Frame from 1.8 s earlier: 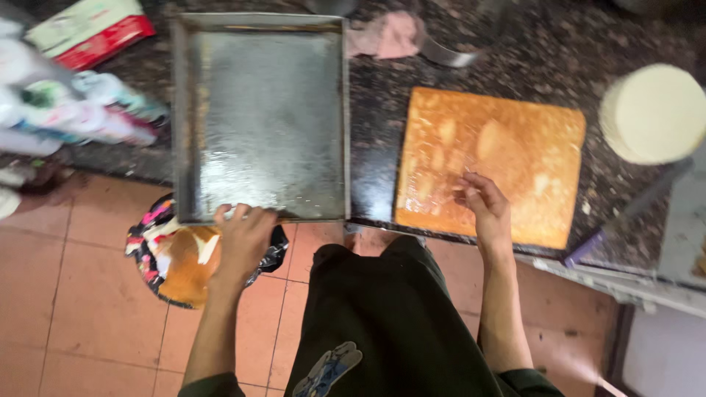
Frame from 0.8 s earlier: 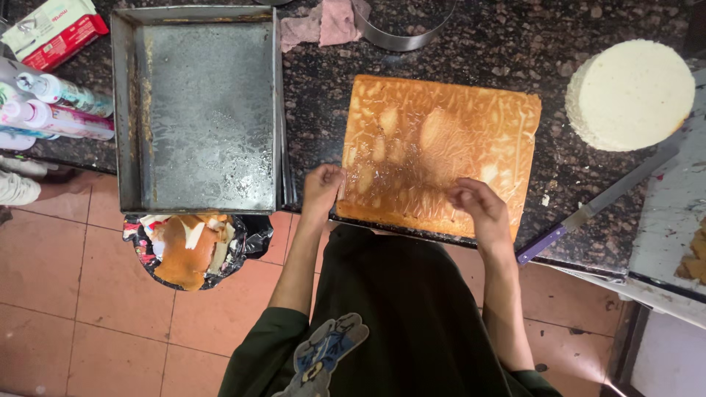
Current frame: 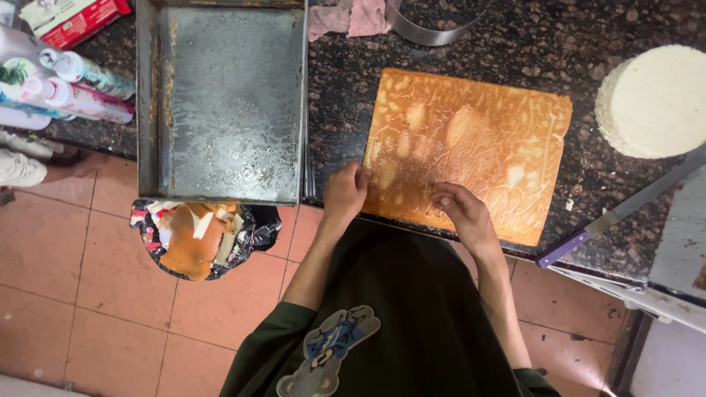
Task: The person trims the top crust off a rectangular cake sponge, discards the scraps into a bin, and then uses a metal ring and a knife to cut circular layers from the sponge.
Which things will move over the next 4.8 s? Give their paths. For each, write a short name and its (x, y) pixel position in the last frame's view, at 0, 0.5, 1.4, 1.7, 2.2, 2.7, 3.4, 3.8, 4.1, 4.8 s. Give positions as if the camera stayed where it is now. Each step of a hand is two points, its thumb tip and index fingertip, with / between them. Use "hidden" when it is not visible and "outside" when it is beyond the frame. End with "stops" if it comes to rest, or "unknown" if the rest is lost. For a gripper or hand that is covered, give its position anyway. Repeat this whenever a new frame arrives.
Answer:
browned parchment paper sheet: (466, 156) (472, 160) (479, 156) (491, 148) (497, 148) (515, 120) (574, 149) (648, 199) (668, 235) (665, 268)
left hand: (369, 169)/(360, 175) (421, 169)/(416, 172) (382, 141)/(383, 145) (393, 113)/(390, 115) (422, 88)/(416, 83) (473, 1)/(462, 4) (640, 204)/(625, 200) (538, 206)/(540, 168) (520, 201)/(528, 164) (575, 284)/(598, 217)
right hand: (444, 200)/(438, 187) (414, 193)/(414, 157) (438, 181)/(447, 176) (555, 180)/(558, 177) (443, 131)/(457, 98) (504, 148)/(527, 122) (598, 164)/(582, 158) outside outside (659, 245)/(660, 235)

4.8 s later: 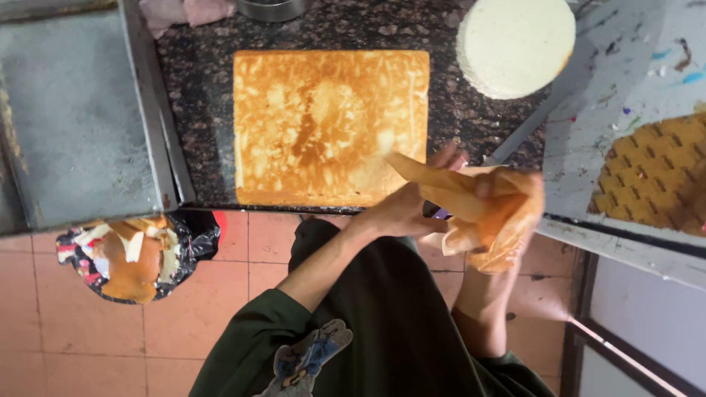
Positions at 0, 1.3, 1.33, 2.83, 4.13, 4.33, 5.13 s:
large empty metal baking tray: (64, 112) (120, 144) (124, 142) hidden hidden hidden hidden
browned parchment paper sheet: (485, 210) (33, 329) (99, 237) stops
left hand: (447, 235)/(455, 164) (100, 294)/(105, 287) (105, 289)/(110, 279) outside (269, 209)/(269, 212) (298, 241)/(301, 239) (297, 297)/(300, 287)
right hand: (491, 185)/(498, 173) (147, 235)/(133, 217) (150, 230)/(140, 217) unknown

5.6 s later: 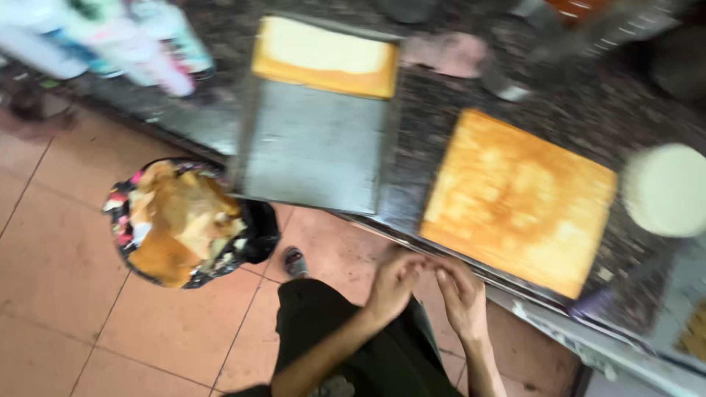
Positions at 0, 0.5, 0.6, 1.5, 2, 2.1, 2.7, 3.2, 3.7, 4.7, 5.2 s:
rectangular golden sponge cake: (518, 202) (531, 198) (523, 199) (566, 185) (517, 185) (510, 180) (525, 184) (523, 177) (511, 176) (484, 172) (486, 170)
left hand: (414, 262)/(421, 251) (456, 201)/(444, 168) (440, 180)/(424, 154) (460, 170)/(480, 140) (437, 141)/(438, 131) (454, 121)/(453, 107) (459, 140)/(450, 129) (495, 277)/(493, 268) (455, 123)/(453, 113) (416, 147)/(412, 139) (418, 156)/(413, 142)
right hand: (441, 268)/(435, 256) (612, 265)/(633, 254) (598, 250)/(608, 237) (627, 226)/(634, 206) (567, 262)/(579, 246) (558, 270)/(576, 259) (581, 225)/(584, 219) (509, 104)/(531, 84) (544, 239)/(570, 234) (545, 201)/(563, 184) (559, 208)/(581, 191)

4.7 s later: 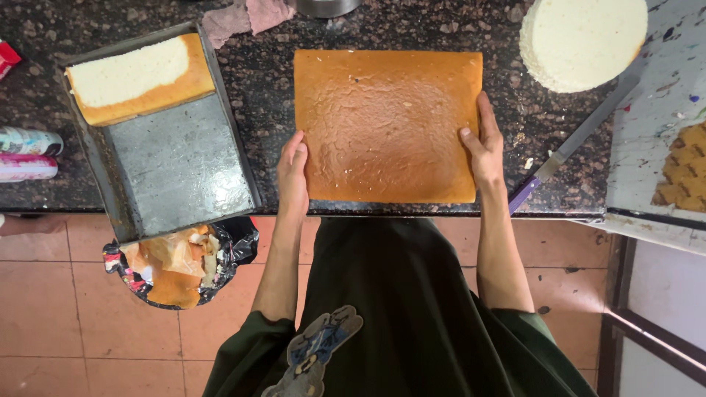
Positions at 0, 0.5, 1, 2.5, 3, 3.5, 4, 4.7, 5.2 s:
long purple-handled knife: (569, 147) (569, 147) (607, 167) (512, 131) (509, 133) (504, 134) (494, 152) (486, 177) (474, 184)
left hand: (301, 145)/(302, 132) (308, 152)/(302, 137) (466, 167)/(471, 127) (471, 104)/(475, 71) stops
right hand: (462, 130)/(481, 96) (475, 134)/(497, 100) (543, 207)/(538, 206) (471, 177)/(493, 140) (472, 179)/(495, 142) (473, 185)/(497, 145) (472, 202)/(493, 164) (470, 232)/(490, 197) (460, 248)/(479, 217)

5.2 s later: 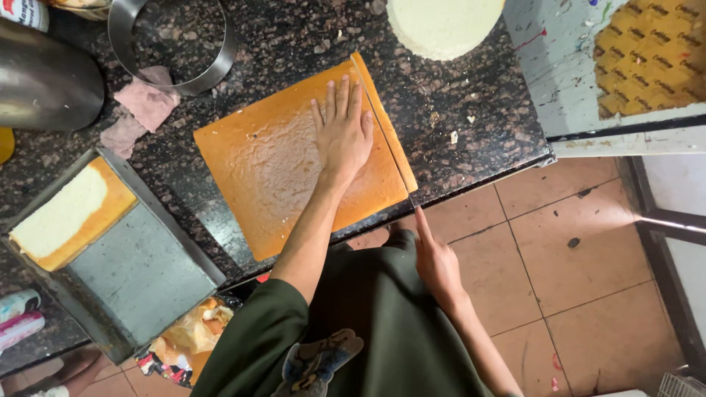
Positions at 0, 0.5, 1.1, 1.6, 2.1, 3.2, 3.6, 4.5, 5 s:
long purple-handled knife: (404, 182) (440, 136) (441, 101) (441, 101) (441, 101) (441, 101) (441, 101) (461, 114) (428, 136)
thin strip of sponge crust: (385, 122) (385, 122) (407, 102) (425, 102) (346, 239) (177, 345) stops
left hand: (368, 113)/(355, 83) (387, 129)/(391, 107) (415, 131)/(415, 120) (402, 158)/(396, 136) (309, 291)/(282, 268) (278, 272)/(268, 257) (363, 190)/(333, 158) (390, 163)/(365, 132) (418, 153)/(403, 116)
right hand: (419, 245)/(423, 210) (449, 190)/(454, 155) (423, 153)/(435, 122) (450, 139)/(454, 122) (275, 336)/(248, 312) (318, 249)/(306, 232) (423, 176)/(412, 165) (478, 164)/(475, 143) (451, 188)/(441, 200)

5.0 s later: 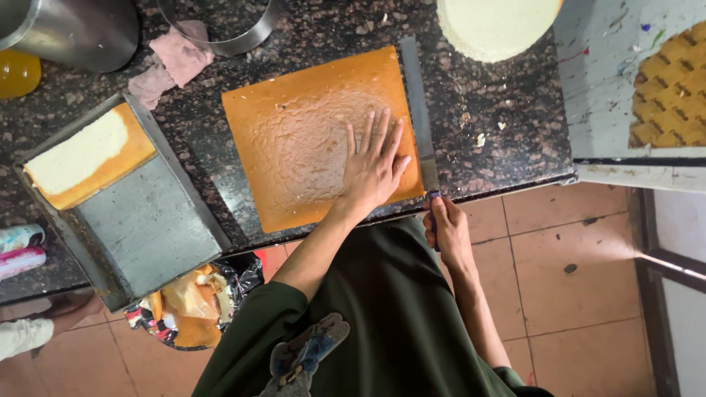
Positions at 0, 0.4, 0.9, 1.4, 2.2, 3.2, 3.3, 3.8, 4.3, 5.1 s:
long purple-handled knife: (424, 141) (422, 162) (418, 149) (411, 157) (404, 192) (396, 198) (396, 206) (389, 207) (386, 206) (376, 204)
left hand: (409, 159)/(399, 119) (407, 161)/(397, 121) (407, 160)/(397, 122) (407, 160)/(396, 123) (407, 161)/(396, 124) (374, 159)/(365, 121) (375, 159)/(365, 121) (374, 161)/(364, 123) (337, 154)/(322, 120) (334, 152)/(318, 119)
right hand: (438, 198)/(426, 208) (435, 220)/(425, 229) (427, 209)/(418, 228) (421, 216)/(412, 236) (406, 202)/(399, 221) (397, 212)/(393, 234) (400, 228)/(395, 249) (393, 234)/(389, 255) (388, 232)/(384, 248) (374, 221)/(370, 238)

